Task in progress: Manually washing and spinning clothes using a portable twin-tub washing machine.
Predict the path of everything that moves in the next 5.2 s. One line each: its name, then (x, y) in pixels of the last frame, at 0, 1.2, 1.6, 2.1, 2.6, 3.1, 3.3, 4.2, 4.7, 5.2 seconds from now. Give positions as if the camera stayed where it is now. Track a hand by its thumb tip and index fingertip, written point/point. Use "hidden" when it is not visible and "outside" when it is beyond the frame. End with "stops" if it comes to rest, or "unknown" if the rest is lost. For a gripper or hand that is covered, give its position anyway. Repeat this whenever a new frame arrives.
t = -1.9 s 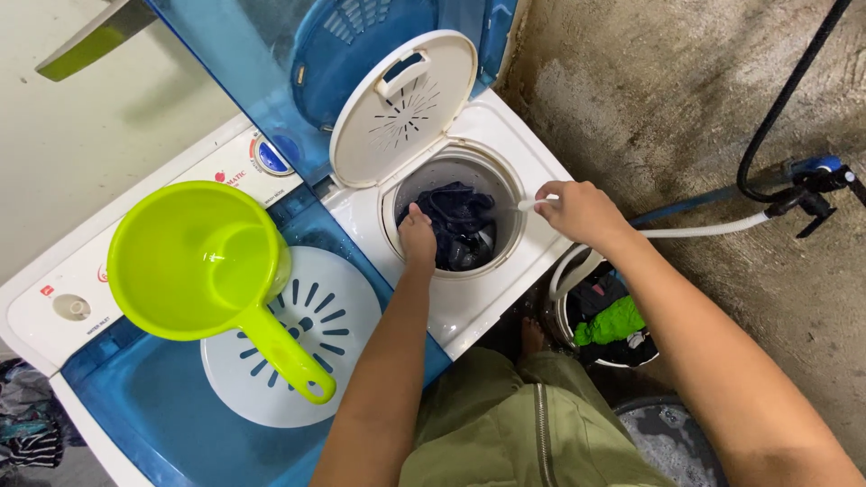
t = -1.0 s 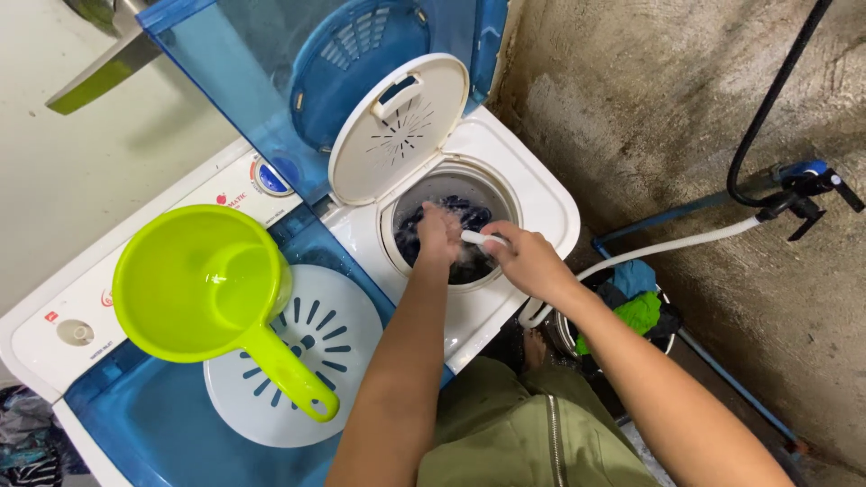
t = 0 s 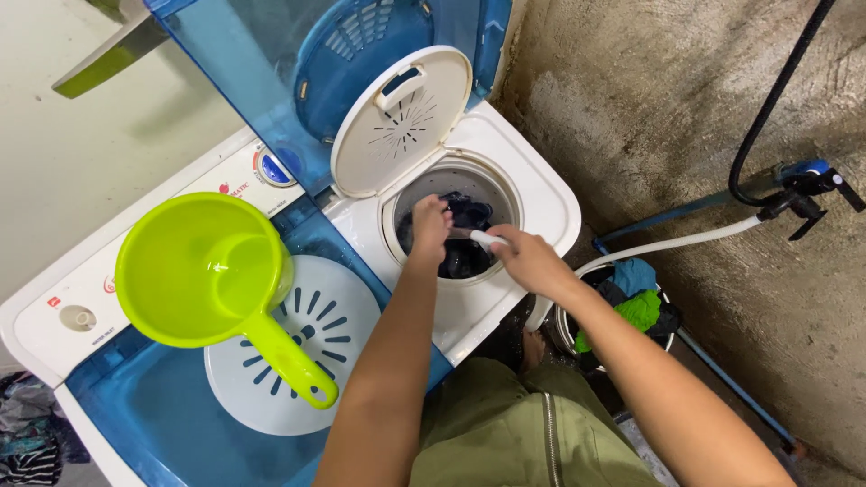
white water hose: (595, 264) (587, 269) (581, 264) (577, 265) (590, 259) (579, 249) (578, 249) (568, 256) stops
left hand: (432, 196)/(442, 201) (394, 238)/(377, 218) (395, 237)/(379, 220) (395, 238)/(379, 220) (399, 246)/(381, 227) (408, 248)/(390, 231) (410, 249)/(391, 232) (402, 254)/(383, 236) (392, 252)/(373, 236) (395, 256)/(382, 239)
right hand: (494, 246)/(489, 235) (483, 232)/(483, 224) (479, 235)/(480, 227) (479, 239)/(481, 234) (504, 236)/(507, 234) (508, 233)/(508, 224) (505, 236)/(506, 228) (477, 247)/(474, 240) (465, 248)/(460, 242) (459, 245)/(455, 237)

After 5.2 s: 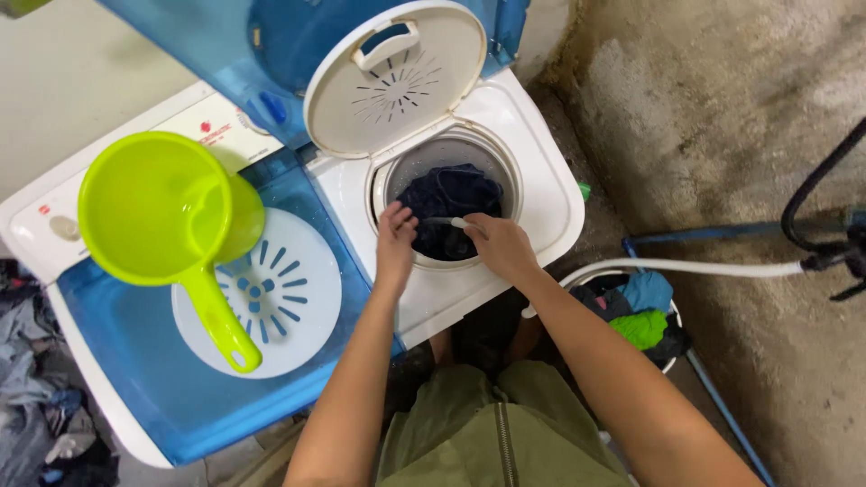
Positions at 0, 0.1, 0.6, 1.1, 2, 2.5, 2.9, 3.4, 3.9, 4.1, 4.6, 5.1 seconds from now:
white water hose: (590, 268) (590, 274) (556, 322) (564, 324) (571, 326) (572, 321) (568, 319) stops
translucent blue wash tub lid: (223, 318) (223, 318) (223, 318) (223, 318) (110, 312) (103, 290) (105, 281) (108, 270) (103, 281) (102, 283) (93, 290) (91, 300)
left hand: (404, 224)/(395, 204) (414, 237)/(406, 214) (426, 337)/(426, 304) (417, 382)/(423, 351) (304, 284)/(261, 252) (275, 248)/(208, 219) unknown
right hand: (468, 228)/(466, 219) (469, 228)/(466, 219) (487, 222)/(488, 212) (493, 224)/(493, 214) (491, 227)/(491, 214) (494, 227)/(494, 215) (497, 223)/(496, 213) (497, 224)/(497, 213) (496, 225)/(497, 214) stops

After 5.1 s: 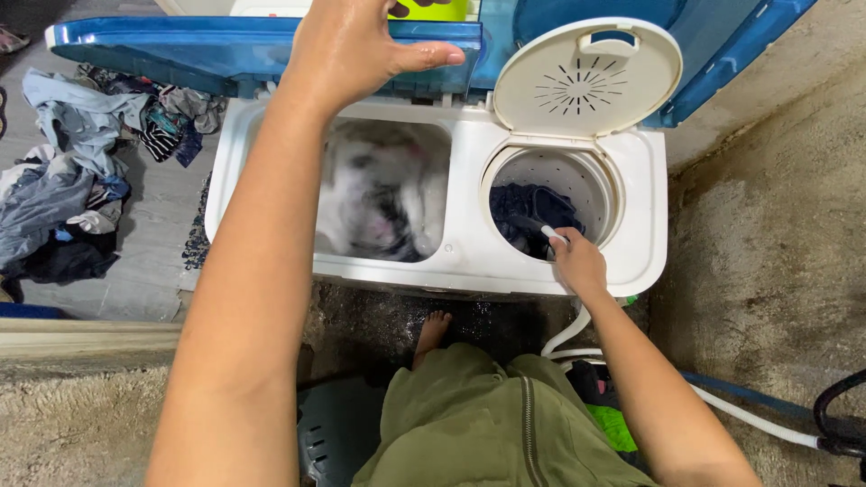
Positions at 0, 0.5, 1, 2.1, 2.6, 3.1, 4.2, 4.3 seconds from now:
white water hose: (566, 353) (565, 354) (563, 357) (566, 361) (565, 359) (561, 348) (612, 295) (618, 293)
lime green water dipper: (436, 9) (436, 9) (436, 9) (436, 9) (436, 9) (397, 55) (343, 49) (343, 49)
translucent blue wash tub lid: (268, 55) (265, 56) (268, 60) (273, 135) (318, 184) (311, 169) stops
left hand: (450, 64)/outside (447, 67)/(412, 0) (450, 87)/(425, 27) (425, 207)/(422, 152) (419, 303)/(460, 261) (404, 140)/(421, 97) (543, 176)/(540, 197) (548, 170)/(547, 191)
right hand: (553, 238)/(557, 234) (551, 238)/(556, 233) (550, 237)/(555, 233) (545, 240)/(549, 234) (546, 242)/(550, 238) (544, 240)/(553, 235) (542, 219)/(550, 214) (541, 215)/(548, 210)

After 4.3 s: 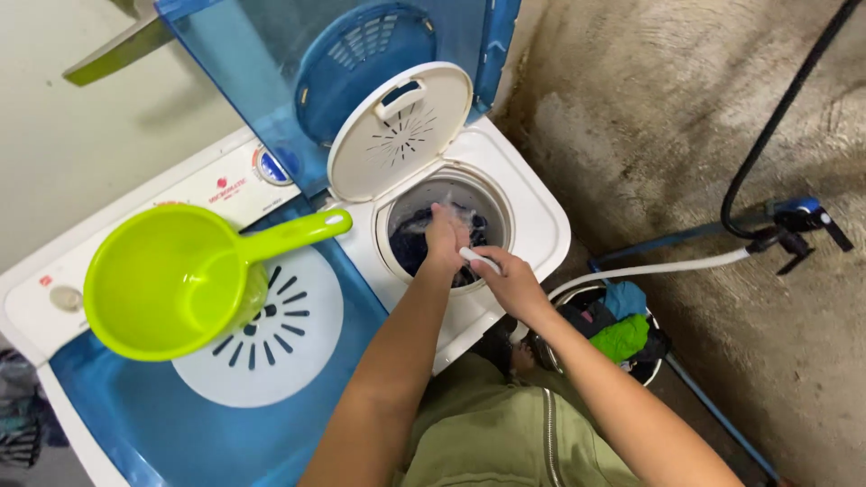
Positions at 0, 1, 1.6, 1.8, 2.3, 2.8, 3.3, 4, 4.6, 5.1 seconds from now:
white water hose: (579, 280) (562, 284) (578, 272) (577, 266) (581, 269) (578, 268) (580, 271) (579, 270) (643, 241) (645, 262)
left hand: (437, 203)/(450, 220) (445, 248)/(473, 250) (471, 262)/(472, 269) (469, 262)/(470, 268) (459, 263)/(463, 269) (455, 262)/(462, 269) (453, 261)/(458, 268) (454, 227)/(466, 229) (492, 208)/(498, 219) (516, 217)/(511, 240)
right hand: (473, 264)/(472, 252) (459, 245)/(457, 242) (443, 215)/(452, 237) (442, 214)/(443, 230) (439, 218)/(442, 234) (438, 219)/(436, 229) (436, 224)/(433, 237) (470, 227)/(455, 231) (553, 233)/(551, 225) (547, 237)/(549, 232)

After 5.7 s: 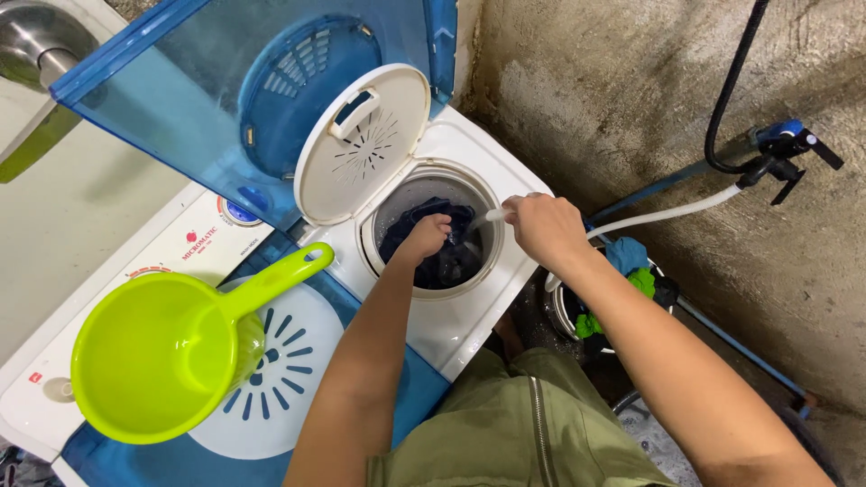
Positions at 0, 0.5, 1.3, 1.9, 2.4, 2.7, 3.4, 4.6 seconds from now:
white water hose: (598, 231) (595, 240) (599, 239) (588, 253) (569, 262) (568, 269) (556, 275) (574, 263)
left hand: (446, 225)/(451, 218) (450, 223)/(459, 213) (446, 193)/(449, 214) (421, 193)/(430, 216) (405, 192)/(416, 213) (403, 200)/(412, 204) (406, 235)/(406, 228) (382, 226)/(387, 211)
right hand: (511, 216)/(505, 208) (496, 220)/(493, 212) (469, 235)/(466, 224) (455, 251)/(454, 236) (431, 263)/(435, 247) (434, 263)/(435, 244) (430, 269)/(429, 252) (474, 229)/(475, 221)

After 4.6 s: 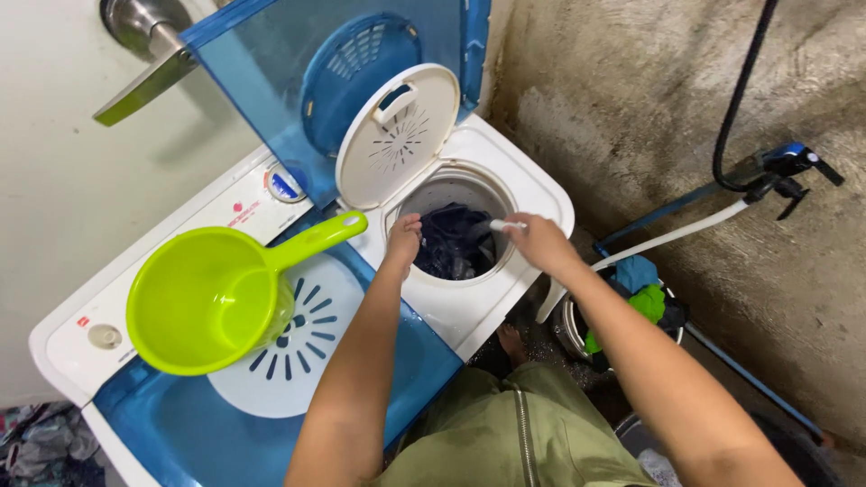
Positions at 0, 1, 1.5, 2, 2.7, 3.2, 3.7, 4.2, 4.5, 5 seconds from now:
white water hose: (601, 264) (586, 266) (585, 252) (601, 232) (625, 232) (630, 233) (613, 273) (618, 266) (614, 271) (585, 276)
bright green garment: (644, 306) (644, 306) (644, 306) (644, 306) (624, 287) (637, 281) (741, 208) outside outside hidden
left hand: (415, 227)/(420, 214) (495, 235)/(510, 242) (494, 252)/(505, 256) (490, 241)/(501, 249) (506, 237)/(497, 226) (507, 232)/(501, 227) (499, 240)/(499, 234) (463, 249)/(464, 238) (464, 249)/(467, 240) (462, 259)/(466, 250)
right hand: (506, 227)/(506, 221) (503, 241)/(497, 234) (509, 216)/(499, 225) (470, 188)/(467, 204) (627, 276)/(650, 270) (632, 289)/(640, 284) (704, 195)/(713, 181) outside outside unknown

